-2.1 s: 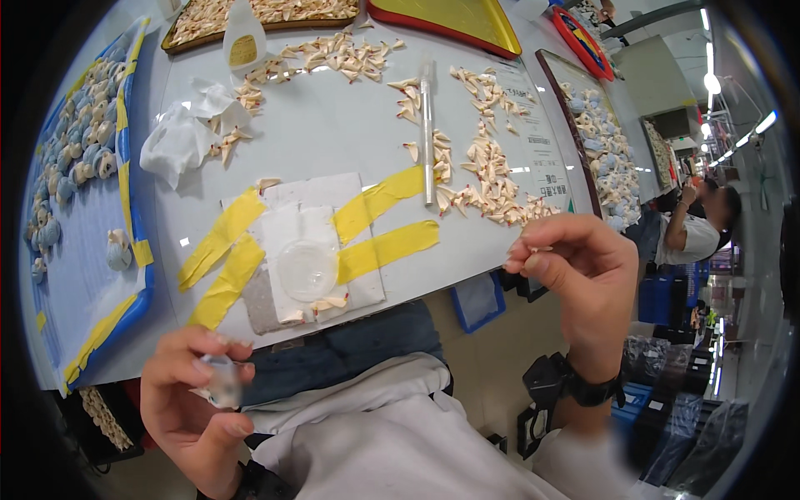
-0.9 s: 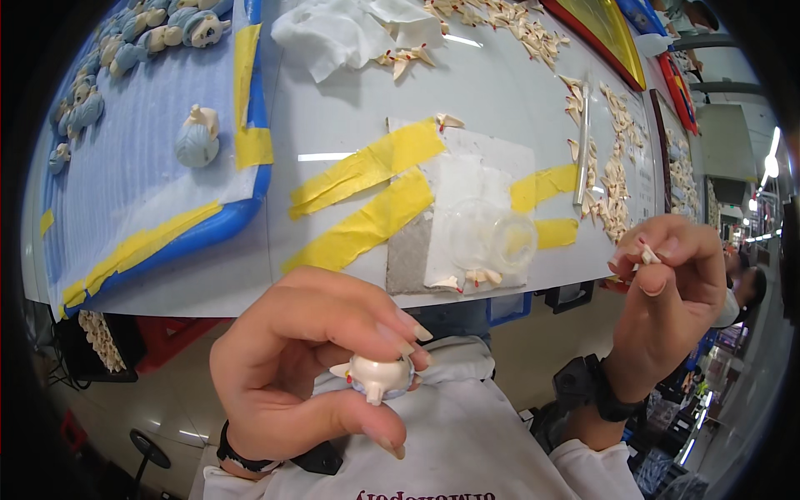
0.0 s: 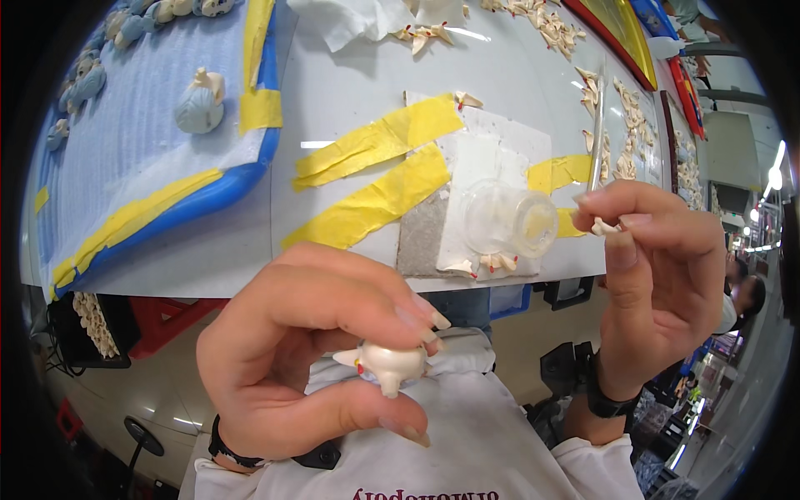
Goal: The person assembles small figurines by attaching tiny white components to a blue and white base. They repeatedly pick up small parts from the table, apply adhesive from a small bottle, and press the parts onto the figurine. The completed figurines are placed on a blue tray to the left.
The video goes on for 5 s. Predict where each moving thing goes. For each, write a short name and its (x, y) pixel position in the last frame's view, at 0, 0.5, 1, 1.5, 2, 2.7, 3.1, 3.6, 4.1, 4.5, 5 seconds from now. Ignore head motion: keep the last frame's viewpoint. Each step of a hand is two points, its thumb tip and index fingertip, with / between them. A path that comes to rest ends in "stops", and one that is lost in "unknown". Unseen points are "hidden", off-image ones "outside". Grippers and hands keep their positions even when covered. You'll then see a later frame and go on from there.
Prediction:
blue-haired figurine head: (392, 362) (386, 351) (375, 349) (383, 359) (379, 365) (394, 393) (383, 391) (384, 374) (451, 370) (487, 390) (501, 382)
small cream pointed ear piece: hidden hidden hidden (566, 141) (557, 149) (638, 245) (628, 230) (542, 224) (575, 236) (509, 373) (533, 374)
left hand: (438, 444)/(377, 317) (442, 426)/(376, 308) (404, 397)/(381, 314) (410, 405)/(394, 326) (412, 398)/(378, 339) (421, 423)/(414, 365) (432, 447)/(385, 349) (439, 451)/(369, 319) (498, 463)/(439, 298) (523, 475)/(459, 308) (510, 399)/(529, 355)
right hand: (622, 232)/(631, 218) (657, 188)/(661, 170) (596, 141)/(599, 133) (592, 146)/(596, 141) (576, 149)/(577, 146) (641, 260)/(648, 231) (634, 239)/(648, 229) (580, 237)/(586, 230) (585, 257)/(612, 243) (510, 374)/(542, 364) (530, 428)/(580, 343)

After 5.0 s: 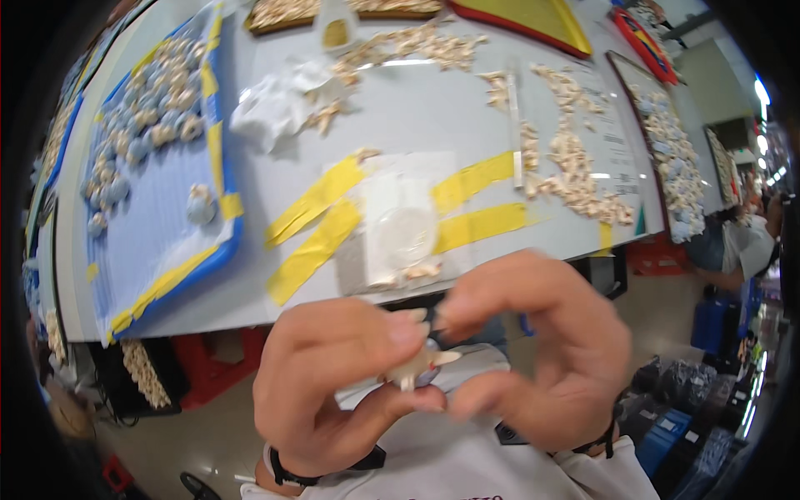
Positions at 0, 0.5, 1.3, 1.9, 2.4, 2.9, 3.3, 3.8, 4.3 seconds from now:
blue-haired figurine head: (411, 365) (680, 203) hidden hidden hidden hidden hidden hidden hidden
blue-haired figurine head: (201, 205) (201, 205) (191, 223) (200, 301) (292, 334) (359, 352) (397, 345) (429, 375) hidden
small cream pointed ear piece: hidden hidden (580, 164) (616, 173) (438, 220) (429, 227) (501, 333) (437, 386) hidden
left hand: (444, 386)/(410, 336) (170, 228)/(159, 185) (180, 236)/(190, 217) (207, 364)/(186, 278) (275, 354)/(276, 293) (363, 412)/(335, 329) (395, 400)/(375, 317) (441, 403)/(416, 344) (422, 394)/(374, 336)
right hand: (436, 404)/(446, 320) (677, 206)/(673, 191) (591, 169)/(594, 154) (624, 174)/(620, 155) (460, 223)/(461, 199) (464, 225)/(462, 201) (484, 351)/(537, 307) (443, 387)/(465, 372) (489, 296)/(507, 287)

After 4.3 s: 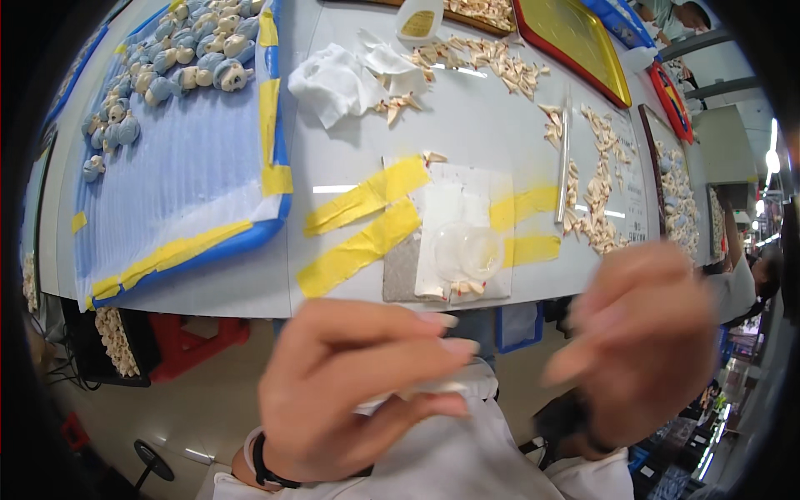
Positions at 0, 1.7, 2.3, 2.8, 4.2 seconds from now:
blue-haired figurine head: hidden (392, 367) (398, 373) (417, 348) (667, 252)
small cream pointed ear piece: hidden (629, 217) (537, 252) (502, 256) hidden
left hand: (459, 407)/(439, 350) (419, 392)/(404, 340) (423, 413)/(394, 351) (423, 421)/(410, 369) (345, 327)/(279, 240)
right hand: (559, 324)/(591, 321) (634, 222)/(640, 195) (550, 264)/(561, 249) (532, 260)/(540, 248) (658, 270)/(659, 240)

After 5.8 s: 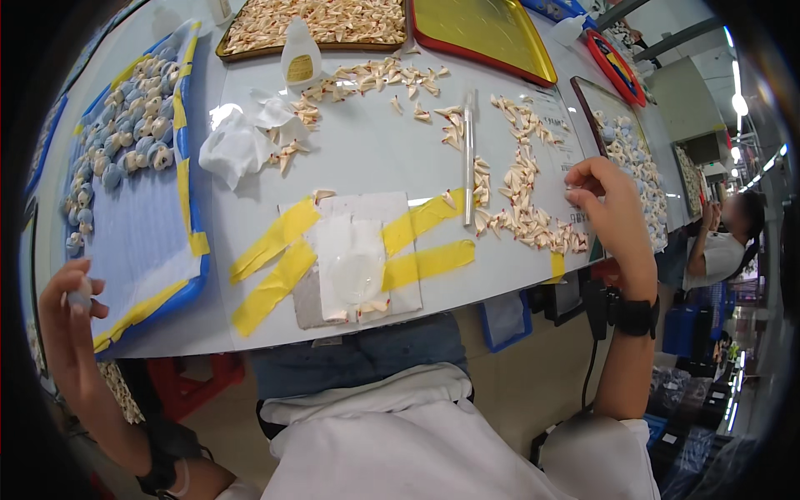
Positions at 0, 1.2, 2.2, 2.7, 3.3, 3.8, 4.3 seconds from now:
blue-haired figurine head: (80, 297) (297, 354) (342, 388) (324, 373) (299, 361) (287, 360) (318, 364)
small cream pointed ear piece: hidden (404, 274) (364, 400) (345, 379) (316, 369) (291, 371) hidden
small cream pointed ear piece: (324, 194) (324, 194) (324, 194) (324, 194) (354, 192) (506, 238) (395, 268)
left hand: (77, 304)/(82, 279) (302, 380)/(299, 322) (371, 437)/(337, 360) (362, 409)/(314, 350) (325, 387)/(284, 340) (343, 404)/(281, 338) (347, 419)/(319, 381)
right hand: (580, 191)/(580, 181) (427, 268)/(424, 251) (375, 395)/(375, 387) (412, 340)/(404, 325) (368, 181)/(360, 171) (505, 248)/(513, 214) (426, 263)/(418, 256)

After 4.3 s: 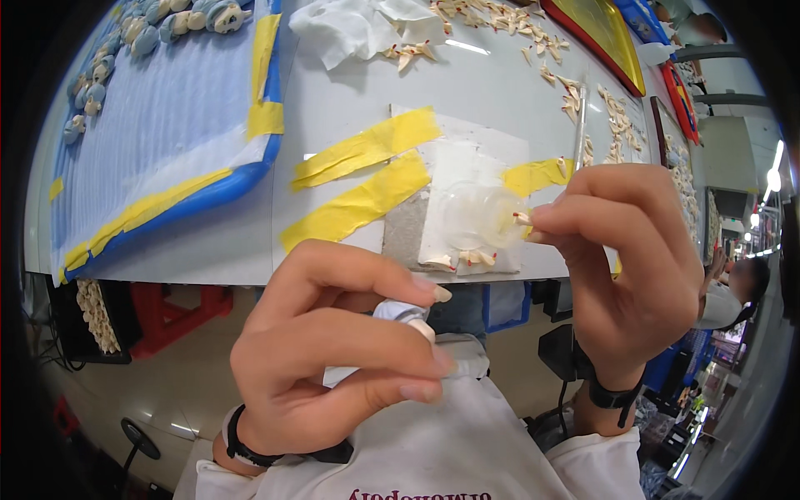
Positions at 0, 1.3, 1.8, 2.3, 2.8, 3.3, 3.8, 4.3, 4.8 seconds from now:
blue-haired figurine head: (404, 321) (468, 364) (680, 247) hidden hidden hidden hidden hidden hidden
blue-haired figurine head: (225, 16) (225, 16) (225, 16) (225, 16) (225, 16) (225, 16) (155, 74) (346, 320) (437, 334)
small cream pointed ear piece: (522, 219) (502, 358) hidden hidden hidden hidden hidden hidden hidden
small cream pointed ear piece: hidden hidden hidden hidden (614, 162) (661, 173) (662, 193) (519, 221) (590, 327)
left hand: (426, 397)/(408, 346) (472, 370)/(482, 341) (346, 300)/(338, 252) (95, 133)/(105, 93) (148, 128)/(177, 72) (181, 71)/outside (169, 102)/(169, 58) (362, 377)/(315, 256) (480, 394)/(454, 298)
right hand: (555, 223)/(567, 213) (462, 414)/(480, 302) (677, 251)/(677, 237) (684, 251)/(690, 228) (624, 175)/(624, 161) (668, 182)/(666, 172) (666, 197)/(673, 185) (554, 216)/(551, 192) (572, 349)/(617, 300)

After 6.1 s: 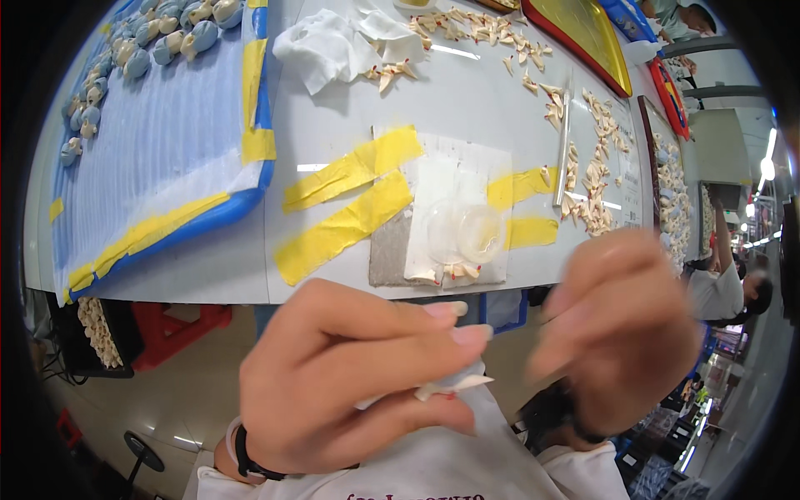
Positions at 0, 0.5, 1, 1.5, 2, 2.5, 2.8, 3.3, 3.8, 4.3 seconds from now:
blue-haired figurine head: (455, 376) (383, 336) (397, 342) (277, 361) (296, 382) (322, 369) (380, 371) (384, 326) (428, 357) (435, 366)
small cream pointed ear piece: (469, 382) (399, 356) (402, 355) (267, 368) (292, 386) (308, 375) (362, 363) (376, 364) (392, 365) (400, 374)
small cream pointed ear piece: hidden hidden hidden hidden hidden hidden (567, 314) (503, 235) (522, 342) (463, 363)
left hand: (467, 428)/(448, 342) (425, 391)/(381, 291) (439, 393)/(396, 298) (323, 394)/(250, 303) (340, 413)/(277, 337) (368, 415)/(323, 328) (426, 430)/(387, 331) (414, 412)/(387, 364) (458, 424)/(412, 300) (453, 421)/(411, 323)
right hand: (553, 317)/(583, 312) (558, 128)/(556, 113) (615, 235)/(616, 216) (382, 313)/(377, 301) (378, 299)/(374, 291) (453, 361)/(441, 359) (569, 310)/(583, 300) (529, 231)/(538, 226) (521, 332)/(549, 322) (497, 350)/(504, 363)

